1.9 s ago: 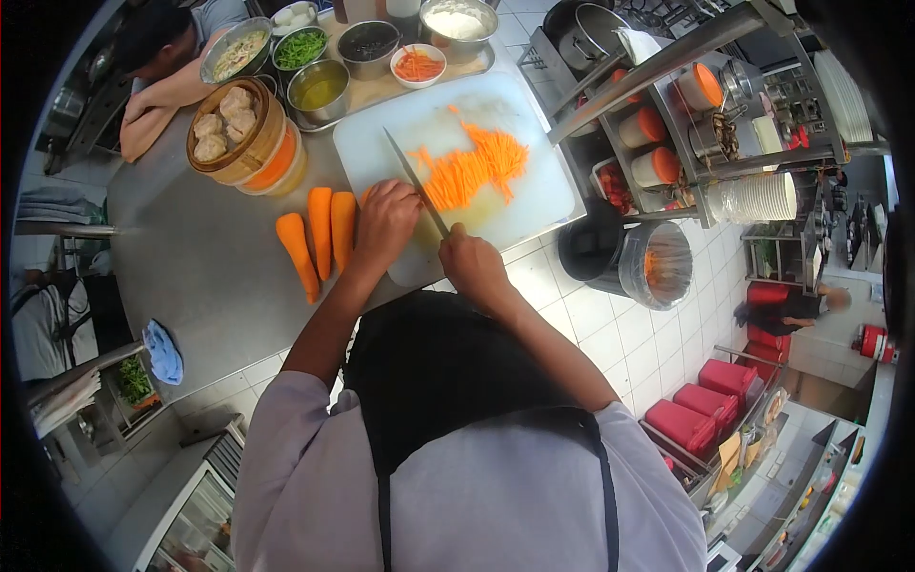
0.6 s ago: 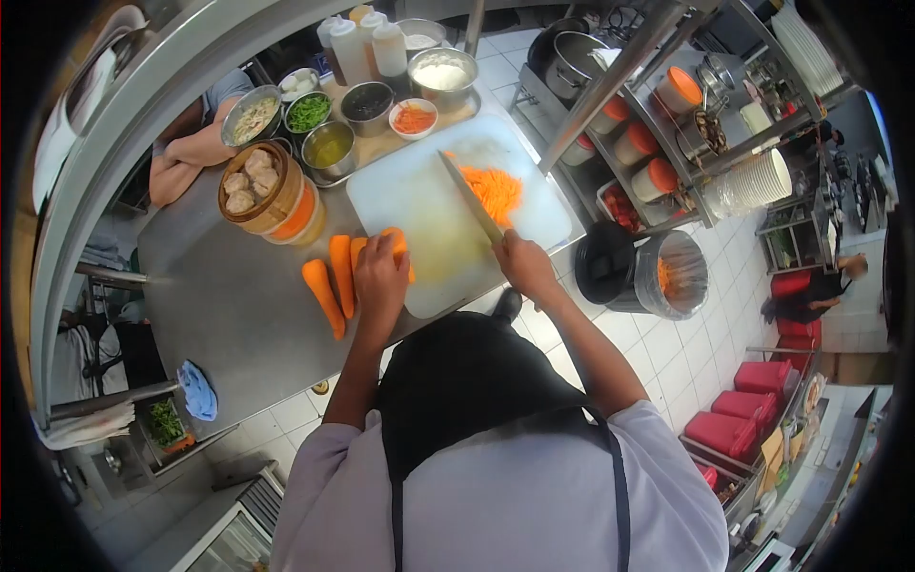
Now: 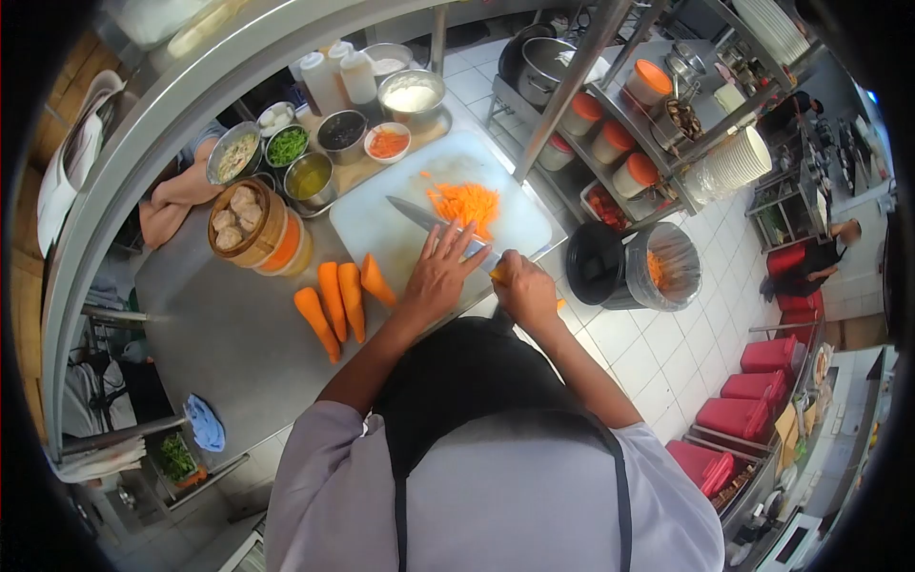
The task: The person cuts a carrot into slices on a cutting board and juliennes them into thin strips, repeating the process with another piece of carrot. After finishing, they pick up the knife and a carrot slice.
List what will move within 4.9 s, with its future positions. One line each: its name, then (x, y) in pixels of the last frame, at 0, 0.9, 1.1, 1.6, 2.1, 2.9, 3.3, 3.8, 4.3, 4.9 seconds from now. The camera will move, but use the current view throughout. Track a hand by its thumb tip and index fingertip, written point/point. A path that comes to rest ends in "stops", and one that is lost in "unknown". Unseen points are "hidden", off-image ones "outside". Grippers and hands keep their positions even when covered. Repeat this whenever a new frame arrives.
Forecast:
chef's knife with yellow handle: (455, 237) (499, 257) (475, 266) (459, 281) (455, 276) (462, 279) (460, 275) (460, 281) (459, 279) (450, 271)
short carrot piece: (376, 280) (376, 280) (379, 277) (405, 259) (414, 249) (425, 250) stops
left hand: (460, 268)/(484, 247) (360, 242)/(356, 231) (373, 274)/(366, 262) (415, 270)/(395, 243) (419, 266)/(404, 242) (425, 266)/(419, 242) (421, 250)/(412, 235) stops
right hand: (501, 279)/(510, 265) (522, 307)/(527, 312) (505, 312)/(514, 314) (492, 320)/(502, 317) (493, 320)/(495, 310) (500, 329)/(506, 320) (495, 327)/(501, 317) (497, 329)/(503, 322) (496, 330)/(502, 322) (484, 319)/(489, 311)

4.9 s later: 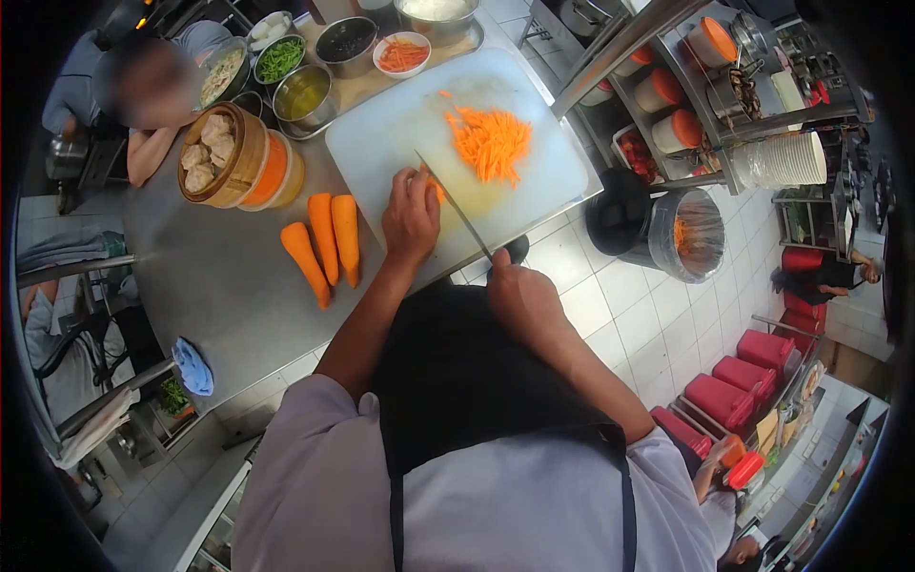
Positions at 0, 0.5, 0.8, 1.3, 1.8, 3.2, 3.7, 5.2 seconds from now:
chef's knife with yellow handle: (465, 219) (453, 201) (461, 208) (463, 214) (440, 190) (455, 189) (461, 214) (498, 203)
short carrot piece: (432, 189) (431, 187) (432, 186) (432, 190) (429, 186) (431, 185) (432, 189) (422, 212)
left hand: (432, 190)/(425, 169) (432, 188)/(424, 173) (432, 190)/(421, 173) (430, 190)/(424, 170) (427, 189)/(419, 171) (427, 188)/(419, 171) (428, 189)/(420, 171) (401, 256)/(387, 239)
right hand: (499, 281)/(506, 272) (485, 254)/(490, 246) (499, 267)/(504, 257) (499, 279)/(505, 266) (474, 246)/(477, 239) (492, 249)/(497, 243) (494, 273)/(499, 264) (523, 259)/(534, 232)

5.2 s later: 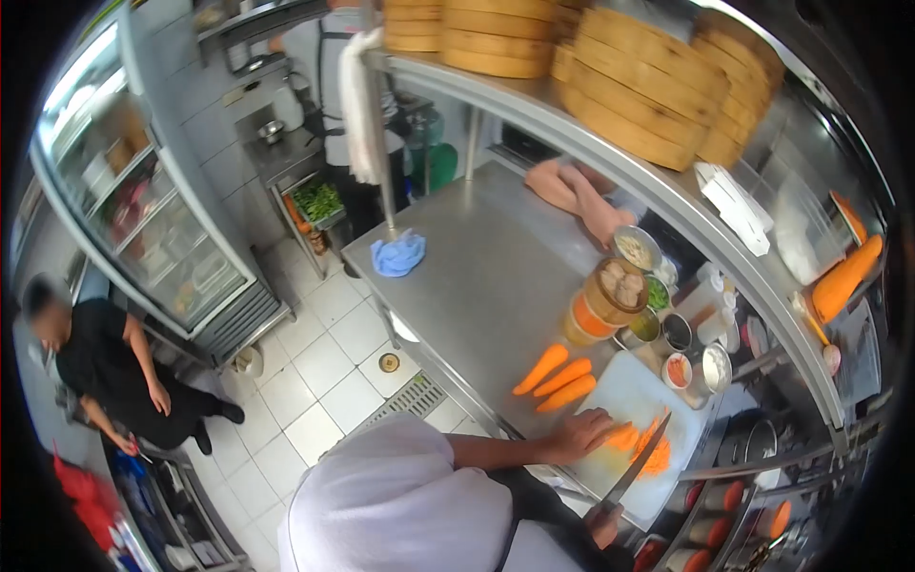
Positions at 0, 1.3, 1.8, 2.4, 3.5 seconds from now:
chef's knife with yellow handle: (629, 475) (408, 499) (365, 471) (342, 453) (367, 441)
left hand: (605, 437)/(610, 424) (382, 460)/(382, 456) (333, 430)/(340, 429) (294, 391)/(302, 393) (323, 372)/(362, 385)
right hand: (600, 508)/(620, 504) (434, 537)/(460, 533) (388, 513)/(412, 512) (369, 495)/(394, 494) (369, 479)/(395, 484)

